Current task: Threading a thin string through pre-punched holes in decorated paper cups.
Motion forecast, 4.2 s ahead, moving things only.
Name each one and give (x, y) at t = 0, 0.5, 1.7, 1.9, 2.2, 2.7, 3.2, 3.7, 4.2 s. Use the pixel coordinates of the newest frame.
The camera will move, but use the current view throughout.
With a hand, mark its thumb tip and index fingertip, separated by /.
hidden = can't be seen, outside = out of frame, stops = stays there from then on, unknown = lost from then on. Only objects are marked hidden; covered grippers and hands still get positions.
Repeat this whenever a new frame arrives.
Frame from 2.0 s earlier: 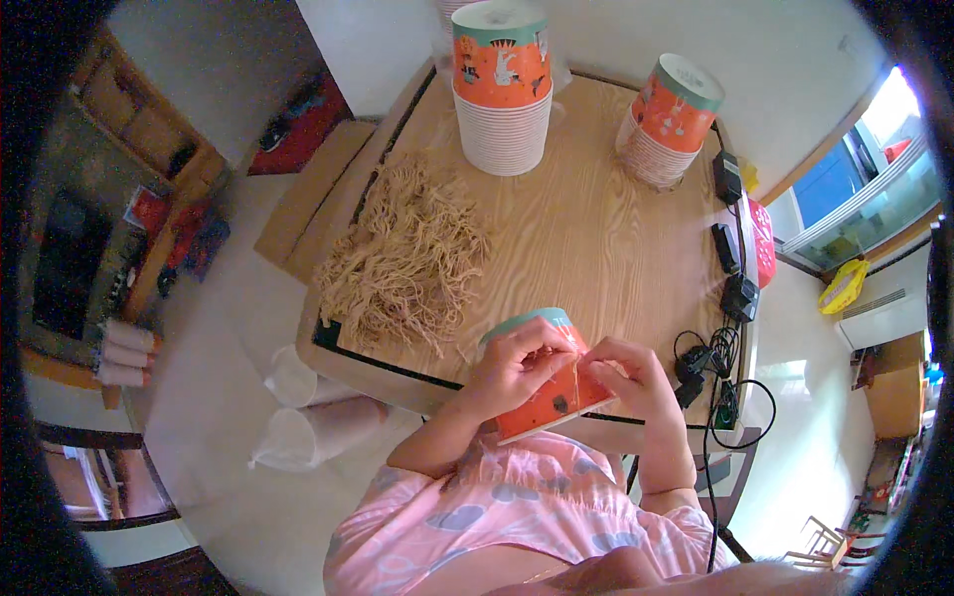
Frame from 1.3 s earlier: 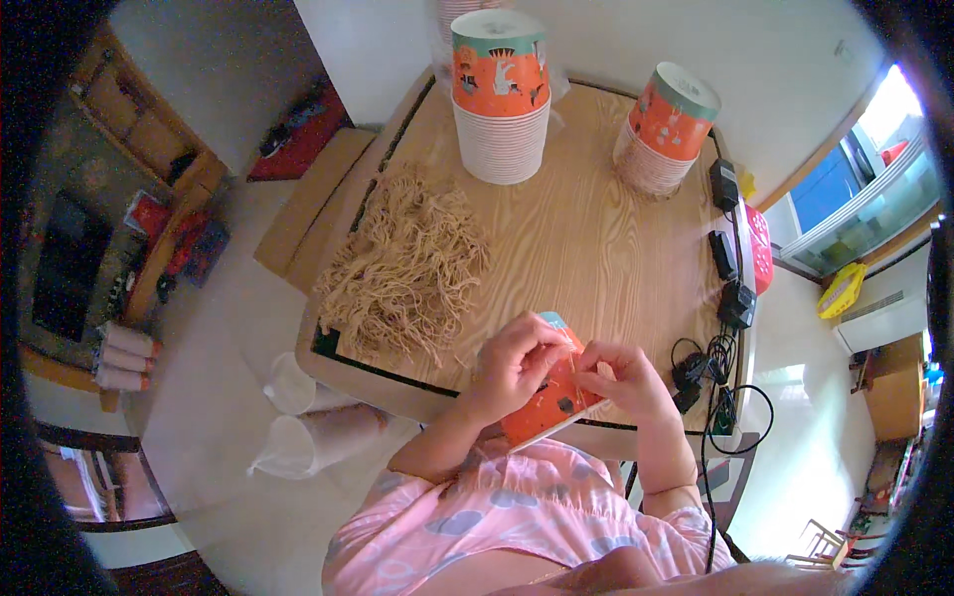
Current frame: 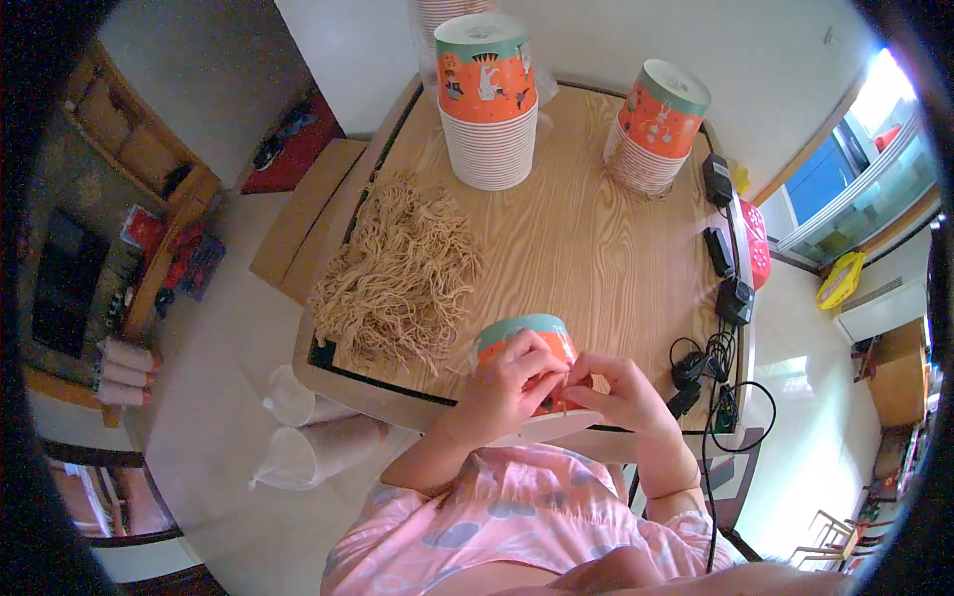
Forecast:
left hand: (559, 379)/(558, 371) (557, 376)/(559, 367) (548, 360)/(548, 352) (552, 370)/(561, 354) (549, 379)/(554, 364) (557, 376)/(560, 364) (557, 360)/(557, 350) stops
right hand: (568, 395)/(567, 388) (568, 391)/(567, 383) (578, 407)/(578, 390) (580, 407)/(577, 391) (583, 408)/(576, 391) (583, 407)/(580, 393) (584, 388)/(586, 374) (584, 387)/(587, 376) (589, 391)/(584, 382)

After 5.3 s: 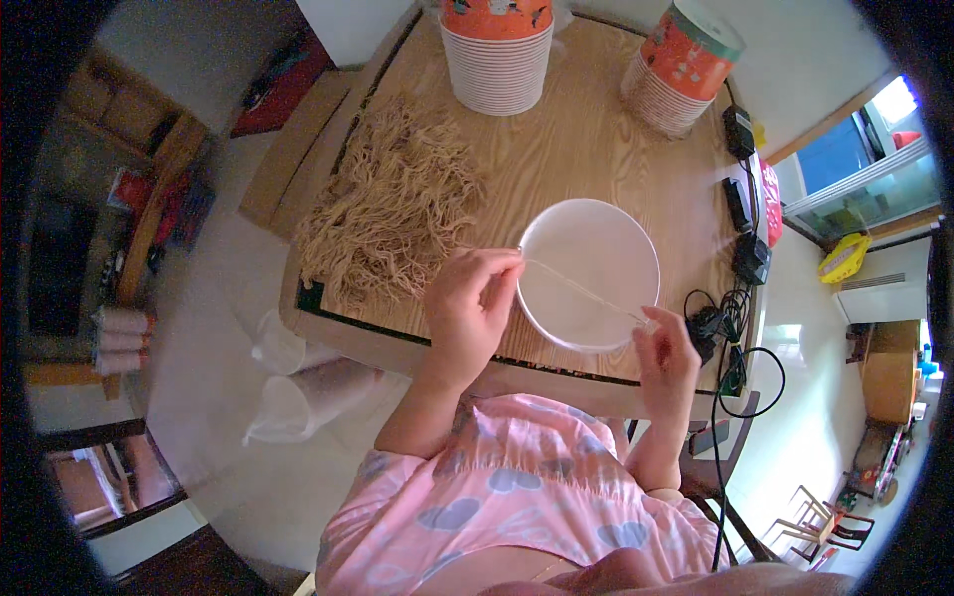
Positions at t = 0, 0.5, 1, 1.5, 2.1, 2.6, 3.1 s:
thin beige string: (583, 291) (592, 320) (587, 321) (610, 305) (592, 328) (578, 324) (566, 294)
left hand: (519, 270)/(516, 261) (595, 379)/(611, 361) (591, 382)/(606, 365) (596, 419)/(611, 397) (570, 363)/(578, 353) (570, 332)/(573, 321) (562, 288)/(547, 286)
right hand: (637, 335)/(649, 314) (603, 318)/(596, 326) (593, 317)/(595, 318) (607, 243)/(608, 227) (601, 294)/(602, 299) (576, 325)/(573, 323) (567, 302)/(573, 296)

